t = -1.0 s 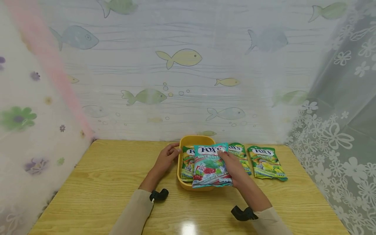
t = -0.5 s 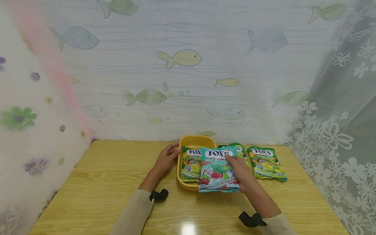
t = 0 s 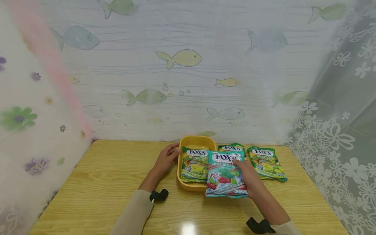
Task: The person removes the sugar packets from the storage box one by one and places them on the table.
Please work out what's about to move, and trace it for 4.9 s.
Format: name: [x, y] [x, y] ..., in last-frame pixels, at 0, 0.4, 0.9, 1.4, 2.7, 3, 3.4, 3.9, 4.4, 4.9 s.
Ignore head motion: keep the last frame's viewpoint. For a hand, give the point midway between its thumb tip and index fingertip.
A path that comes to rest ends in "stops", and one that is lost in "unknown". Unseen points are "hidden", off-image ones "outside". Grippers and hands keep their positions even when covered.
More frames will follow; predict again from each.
teal Fox's mint candy packet: [226, 174] [232, 179] [239, 184] [243, 189] [243, 197] stops
right hand: [233, 159] [239, 163] [244, 168] [246, 173] [245, 181] [251, 180] [251, 180] [244, 172] [236, 167] [224, 164]

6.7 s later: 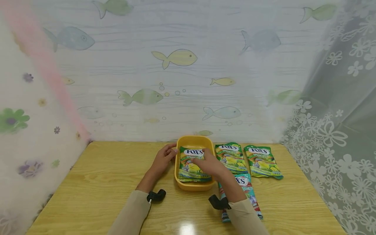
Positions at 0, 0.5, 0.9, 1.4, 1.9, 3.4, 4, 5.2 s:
green and yellow Fox's candy packet: [195, 164] [195, 164] [195, 165] [196, 165] [195, 165] [194, 162] [196, 161] [204, 163]
right hand: [197, 154] [196, 154] [198, 153] [199, 153] [200, 153] [202, 153] [206, 153] [215, 156]

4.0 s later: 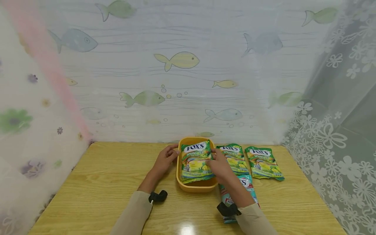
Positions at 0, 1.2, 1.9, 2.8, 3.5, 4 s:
green and yellow Fox's candy packet: [197, 162] [206, 164] [216, 169] [230, 173] [240, 179] [251, 186]
right hand: [207, 154] [216, 157] [224, 162] [241, 166] [251, 170] [263, 175]

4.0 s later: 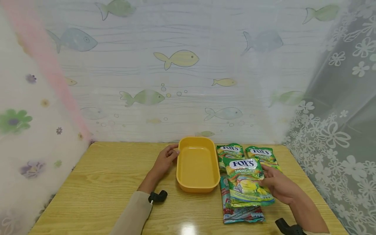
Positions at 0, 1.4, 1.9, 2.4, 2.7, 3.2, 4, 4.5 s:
green and yellow Fox's candy packet: [247, 182] [268, 191] [276, 192] [282, 192] [285, 194] [286, 196] stops
left hand: [178, 148] [180, 157] stops
right hand: [260, 172] [277, 181] [280, 181] [286, 183] [290, 184] [290, 185] [292, 178] [290, 173]

